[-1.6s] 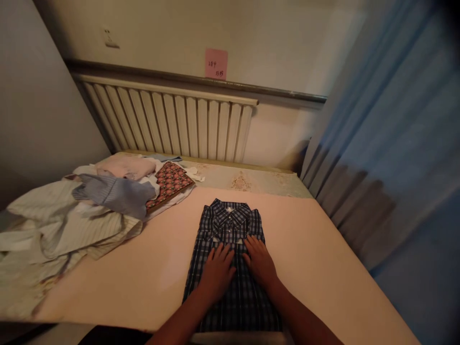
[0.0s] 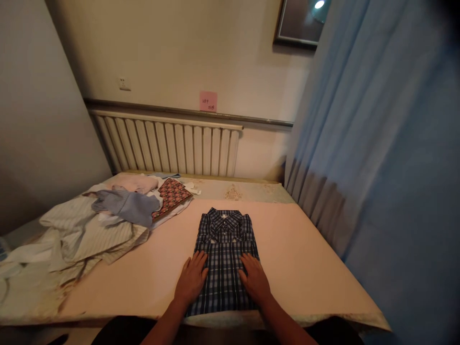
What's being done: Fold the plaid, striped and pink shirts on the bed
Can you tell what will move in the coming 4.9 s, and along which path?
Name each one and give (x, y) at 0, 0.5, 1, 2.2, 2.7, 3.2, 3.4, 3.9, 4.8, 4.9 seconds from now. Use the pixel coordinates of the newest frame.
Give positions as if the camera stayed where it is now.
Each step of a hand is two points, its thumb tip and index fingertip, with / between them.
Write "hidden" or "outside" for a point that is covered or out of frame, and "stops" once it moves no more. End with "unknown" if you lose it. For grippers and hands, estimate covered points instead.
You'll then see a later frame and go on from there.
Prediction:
left hand: (206, 268)/(207, 255) (202, 264)/(202, 253) (201, 263)/(201, 252) (224, 272)/(226, 258) (231, 282)/(234, 266) (224, 279)/(228, 263) (209, 273)/(212, 259) (188, 275)/(203, 264) (195, 267)/(205, 252) (197, 266)/(208, 259)
right hand: (243, 271)/(241, 258) (264, 257)/(260, 253) (256, 261)/(260, 267) (264, 280)/(266, 288) (271, 294)/(265, 291) (260, 305)/(248, 284) (265, 309)/(250, 287) (264, 299)/(251, 284) (255, 260)/(249, 257) (257, 265)/(251, 262)

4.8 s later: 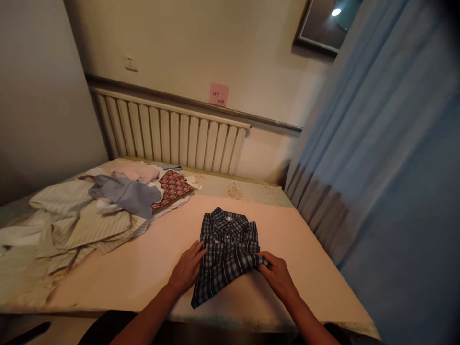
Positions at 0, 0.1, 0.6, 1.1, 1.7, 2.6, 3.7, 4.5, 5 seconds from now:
dark blue plaid shirt: (227, 252) (228, 254) (233, 277) (232, 250) (232, 252) (230, 262) stops
left hand: (195, 264)/(206, 250) (198, 264)/(209, 257) (197, 284)/(204, 281) (203, 247)/(203, 253) (201, 253)/(200, 258) (199, 265)/(196, 270) (202, 254)/(199, 249) (225, 260)/(225, 247) (222, 258)/(221, 245)
right hand: (262, 263)/(255, 259) (264, 268)/(256, 264) (280, 290)/(275, 287) unknown

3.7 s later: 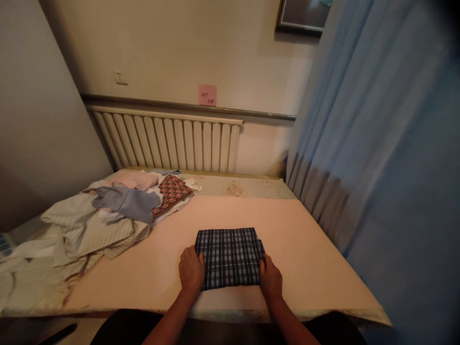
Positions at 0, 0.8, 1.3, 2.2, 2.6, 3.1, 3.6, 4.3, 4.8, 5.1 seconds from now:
dark blue plaid shirt: (229, 258) (230, 257) (230, 257) (230, 257) (230, 258) (228, 258) (230, 259) (232, 235) (228, 263) (230, 262)
left hand: (201, 252)/(198, 248) (224, 256)/(224, 244) (220, 254)/(219, 242) (221, 255)/(220, 243) (220, 257)/(217, 243) (210, 252)/(206, 240) (204, 247)/(200, 243) (198, 234)/(202, 232) (188, 257)/(194, 256) (201, 268)/(207, 263)
right hand: (264, 261)/(263, 255) (265, 261)/(264, 255) (264, 258)/(263, 248) (230, 259)/(230, 247) (239, 260)/(240, 246) (244, 255)/(246, 243) (254, 244)/(256, 243) (266, 240)/(263, 239) (275, 273)/(265, 270) (252, 288)/(243, 271)

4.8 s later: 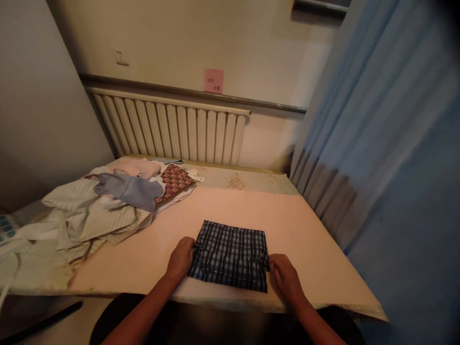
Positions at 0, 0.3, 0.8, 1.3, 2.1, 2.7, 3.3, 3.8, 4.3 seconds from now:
left hand: (191, 247)/(196, 247) (203, 259)/(209, 254) (199, 260)/(200, 264) (200, 265)/(199, 259) (222, 251)/(220, 238) (217, 252)/(215, 239) (207, 254)/(205, 243) (203, 257)/(203, 246) (202, 257)/(202, 246)
right hand: (277, 267)/(268, 264) (253, 280)/(245, 263) (240, 265)/(235, 253) (226, 268)/(225, 251) (226, 269)/(225, 251) (247, 262)/(247, 251) (265, 255)/(265, 255) (258, 252)/(265, 261) (257, 255)/(261, 256)

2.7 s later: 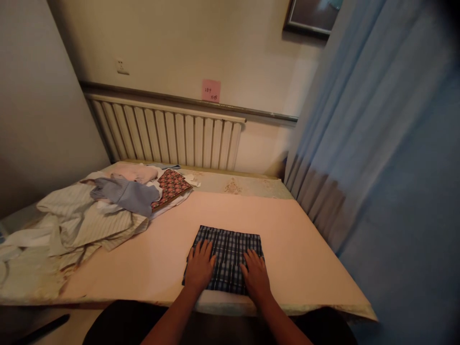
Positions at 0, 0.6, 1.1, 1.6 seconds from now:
left hand: (214, 256)/(212, 243) (204, 258)/(201, 247) (200, 261)/(200, 250) (199, 261)/(199, 250)
right hand: (244, 265)/(243, 254) (261, 258)/(261, 258) (254, 255)/(261, 264) (253, 258)/(257, 259)

